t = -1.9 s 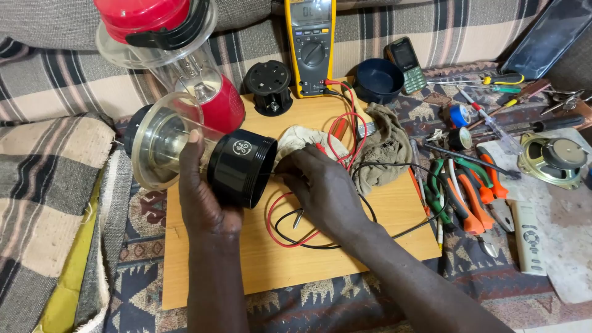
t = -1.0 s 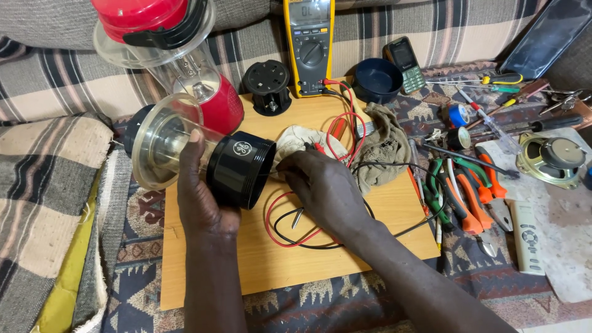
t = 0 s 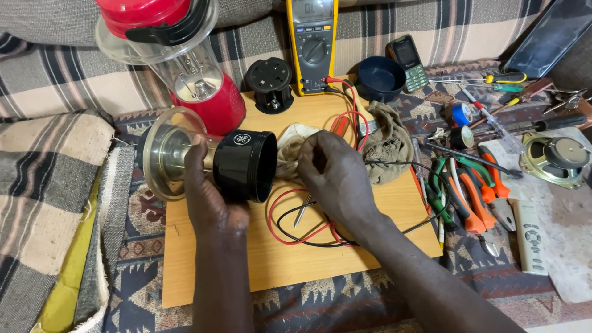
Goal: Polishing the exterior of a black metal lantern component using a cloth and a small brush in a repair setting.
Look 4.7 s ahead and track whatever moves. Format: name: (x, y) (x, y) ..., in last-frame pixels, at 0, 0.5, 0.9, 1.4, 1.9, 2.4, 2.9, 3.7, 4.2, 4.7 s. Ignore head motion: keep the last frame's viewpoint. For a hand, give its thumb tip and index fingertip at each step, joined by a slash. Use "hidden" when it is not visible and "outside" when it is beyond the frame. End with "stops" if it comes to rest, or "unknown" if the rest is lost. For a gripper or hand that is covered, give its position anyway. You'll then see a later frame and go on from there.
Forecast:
left hand: (199, 136)/(214, 134) (203, 137)/(218, 136) (203, 138)/(207, 130) (205, 128)/(213, 147) (238, 141)/(196, 169) (287, 167)/(284, 156) (281, 156)/(280, 151) (284, 161)/(283, 147) (291, 160)/(284, 144) (291, 161)/(285, 151)
right hand: (301, 158)/(301, 155) (270, 198)/(265, 189) (269, 207)/(268, 187) (291, 166)/(285, 157) (293, 161)/(292, 155) (295, 158)/(292, 154) (301, 154)/(299, 151) (300, 155)/(301, 155) (304, 156)/(300, 136) (304, 157)/(302, 155)

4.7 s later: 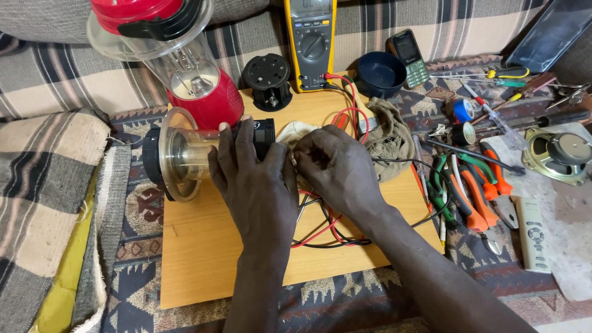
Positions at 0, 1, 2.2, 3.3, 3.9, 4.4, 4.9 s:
left hand: (290, 159)/(283, 149) (286, 164)/(281, 147) (289, 158)/(282, 147) (282, 159)/(280, 144) (277, 162)/(281, 146) (277, 157)/(279, 148) (276, 162)/(280, 146)

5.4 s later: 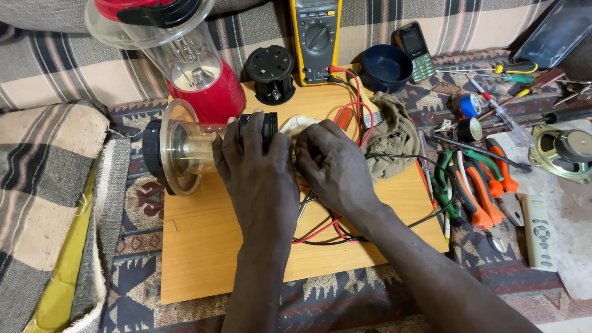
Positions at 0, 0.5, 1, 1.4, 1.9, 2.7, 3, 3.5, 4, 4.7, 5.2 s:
left hand: (279, 157)/(283, 139) (285, 152)/(283, 140) (288, 153)/(285, 140) (288, 152)/(284, 138) (287, 148)/(285, 142) (286, 152)/(284, 139) stops
right hand: (303, 150)/(306, 151) (325, 136)/(318, 144) (300, 147)/(300, 149) (308, 146)/(313, 156) (320, 121)/(317, 125) (302, 149)/(310, 156) (308, 148)/(301, 144) (311, 142)/(310, 146) (303, 144)/(303, 144) (309, 140)/(313, 153) (302, 144)/(299, 145)

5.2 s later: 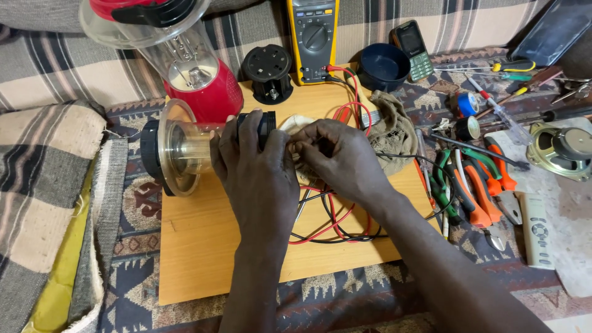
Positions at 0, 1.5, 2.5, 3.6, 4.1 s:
black lantern with clear globe: (206, 145) (208, 150) (207, 155) (198, 165) (184, 165)
red and black multimeter test leads: (331, 196) (335, 189) (339, 179) (333, 202) (333, 202)
left hand: (284, 153)/(281, 138) (280, 137)/(262, 124) (222, 140)/(192, 151) (205, 147)/(161, 164) (215, 139)/(172, 160)
right hand: (300, 144)/(297, 145) (314, 165)/(324, 135) (344, 129)/(342, 124) (308, 133)/(305, 124) (297, 159)/(293, 150)

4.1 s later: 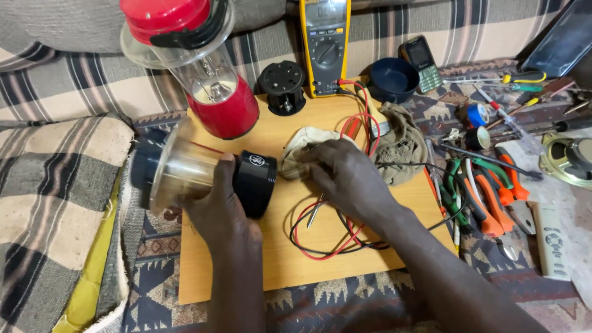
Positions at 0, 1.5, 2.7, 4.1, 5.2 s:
black lantern with clear globe: (202, 172) (188, 159) stops
black round battery holder: (283, 88) (283, 88) (283, 88) (292, 149) (304, 165)
dirty beige cloth: (396, 146) (396, 146) (396, 146) (391, 143) (332, 173)
red and black multimeter test leads: (340, 213) (348, 189) (350, 226) stops
left hand: (231, 149)/(191, 168) (301, 157)/(295, 155) (294, 154)/(300, 151) (273, 133)/(285, 135) (293, 134)/(315, 136)
right hand: (307, 167)/(303, 159) (343, 120)/(346, 125) (335, 64)/(319, 48) (388, 138)/(413, 121) (318, 166)/(336, 144)

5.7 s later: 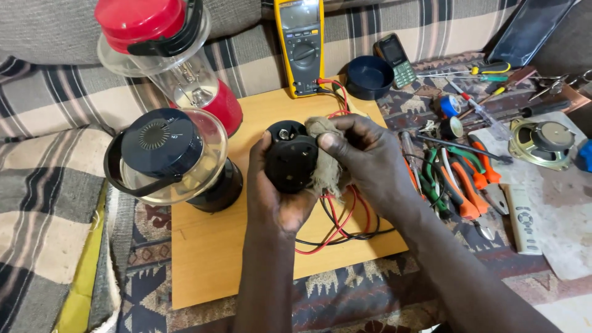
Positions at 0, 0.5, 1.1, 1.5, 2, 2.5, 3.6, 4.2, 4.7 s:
black round battery holder: (290, 157) (287, 161) (289, 158) (292, 166) (287, 165) (293, 158) (275, 157) (286, 163) (285, 165)
dirty beige cloth: (325, 157) (312, 159) (316, 156) (311, 158) (298, 154) (305, 141) (306, 150) (303, 147) (299, 148)
left hand: (272, 134)/(295, 134) (272, 133)/(286, 132) (260, 127)/(292, 129) (278, 134)/(297, 134) (289, 138)/(296, 140) (274, 121)/(302, 126) (254, 135)/(277, 132) (267, 130)/(292, 136) (275, 133)/(292, 138)
right hand: (318, 135)/(320, 128) (300, 153)/(311, 140) (309, 150)/(317, 139) (301, 146)/(308, 139) (291, 162)/(303, 152) (313, 149)/(314, 142) (298, 150)/(306, 145) (306, 155)/(307, 144) (298, 160)/(306, 150)

